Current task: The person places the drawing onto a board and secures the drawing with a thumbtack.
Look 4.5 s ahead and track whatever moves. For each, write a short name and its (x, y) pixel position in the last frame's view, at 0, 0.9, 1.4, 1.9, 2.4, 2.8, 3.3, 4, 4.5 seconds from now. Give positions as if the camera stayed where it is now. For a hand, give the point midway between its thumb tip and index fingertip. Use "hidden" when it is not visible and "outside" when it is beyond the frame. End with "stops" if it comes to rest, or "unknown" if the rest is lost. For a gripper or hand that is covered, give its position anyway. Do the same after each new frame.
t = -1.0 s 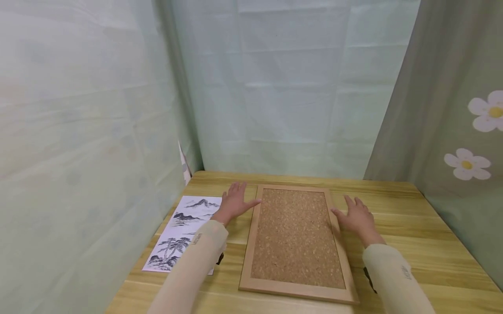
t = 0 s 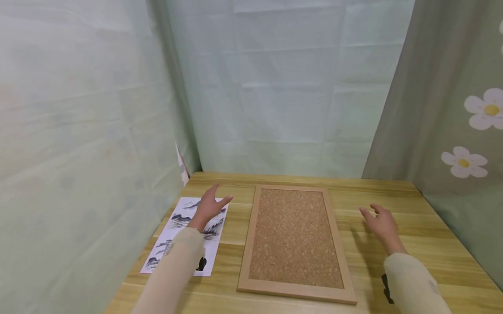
left hand: (216, 191) (185, 204) (168, 213) (162, 221) (158, 225) (158, 231) stops
right hand: (360, 207) (375, 221) (374, 227) unknown

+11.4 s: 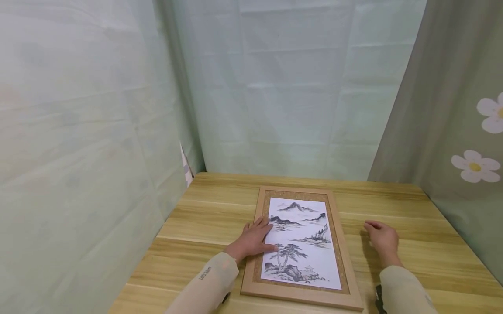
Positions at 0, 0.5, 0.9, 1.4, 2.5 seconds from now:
small thumbtack: (365, 225) (352, 216) (345, 208) (331, 204) (311, 198)
right hand: (359, 224) (346, 217) (339, 209) (324, 203) (303, 199)

